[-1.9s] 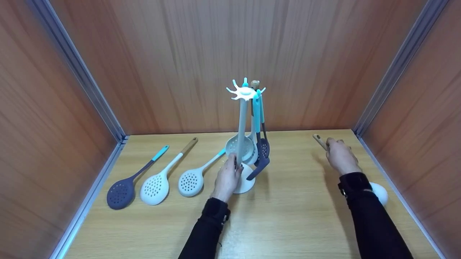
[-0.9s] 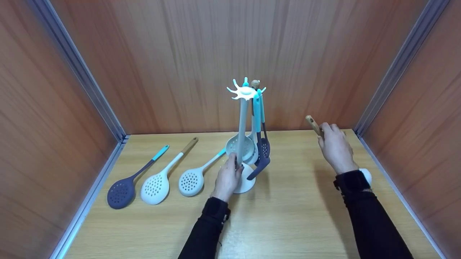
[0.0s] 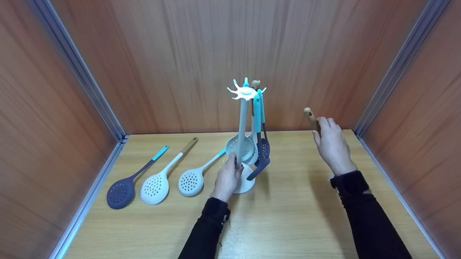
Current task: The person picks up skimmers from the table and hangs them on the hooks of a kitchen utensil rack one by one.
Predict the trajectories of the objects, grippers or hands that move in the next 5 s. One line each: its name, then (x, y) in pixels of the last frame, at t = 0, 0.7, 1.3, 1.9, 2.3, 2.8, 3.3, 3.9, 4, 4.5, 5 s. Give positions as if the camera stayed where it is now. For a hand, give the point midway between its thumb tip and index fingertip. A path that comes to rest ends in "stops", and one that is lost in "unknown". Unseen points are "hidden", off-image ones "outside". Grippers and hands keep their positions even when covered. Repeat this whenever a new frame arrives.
white ladle with wooden handle: (314, 124) (312, 126) (311, 128) (304, 130) (299, 132) (291, 135) (282, 136) (272, 136) (270, 136) (264, 135) (262, 135)
right hand: (313, 126) (307, 122) (303, 121) (296, 121) (290, 122) (280, 124) (271, 124) (261, 122) (259, 122) (252, 120) (250, 120)

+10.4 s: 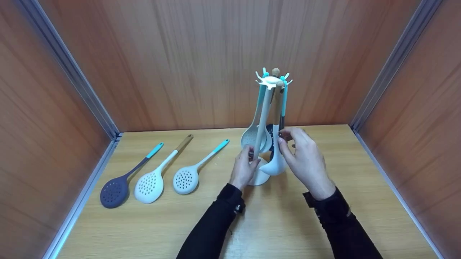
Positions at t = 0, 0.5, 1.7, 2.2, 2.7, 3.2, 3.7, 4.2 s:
left hand: (254, 155) (260, 154) (258, 158) (256, 161) (247, 161) (235, 160) (219, 154) (207, 153)
right hand: (277, 136) (271, 139) (262, 139) stops

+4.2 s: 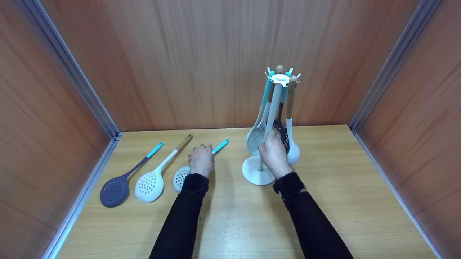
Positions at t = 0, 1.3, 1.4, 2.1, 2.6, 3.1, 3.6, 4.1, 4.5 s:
light gray skimmer with turquoise handle: (196, 166) (201, 162) (201, 161) (209, 154) (215, 145) (217, 140) (220, 136) (222, 132) (225, 128)
left hand: (207, 153) (203, 154) (203, 153) (208, 148) (211, 143) (214, 140) (218, 135) (220, 131) (223, 126)

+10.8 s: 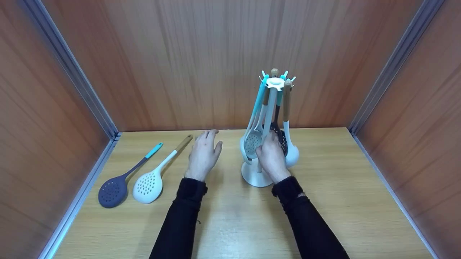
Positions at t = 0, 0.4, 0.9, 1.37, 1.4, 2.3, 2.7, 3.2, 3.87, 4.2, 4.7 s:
white skimmer with wooden handle: (159, 169) (159, 169) (159, 169) (159, 169) (159, 169) (159, 169) (159, 169) (163, 170) (168, 170) (170, 169) (177, 162)
left hand: (216, 137) (206, 140) (195, 141) (188, 143) (188, 143) (173, 152) (170, 156) (172, 160) (174, 163) (177, 162) (183, 156)

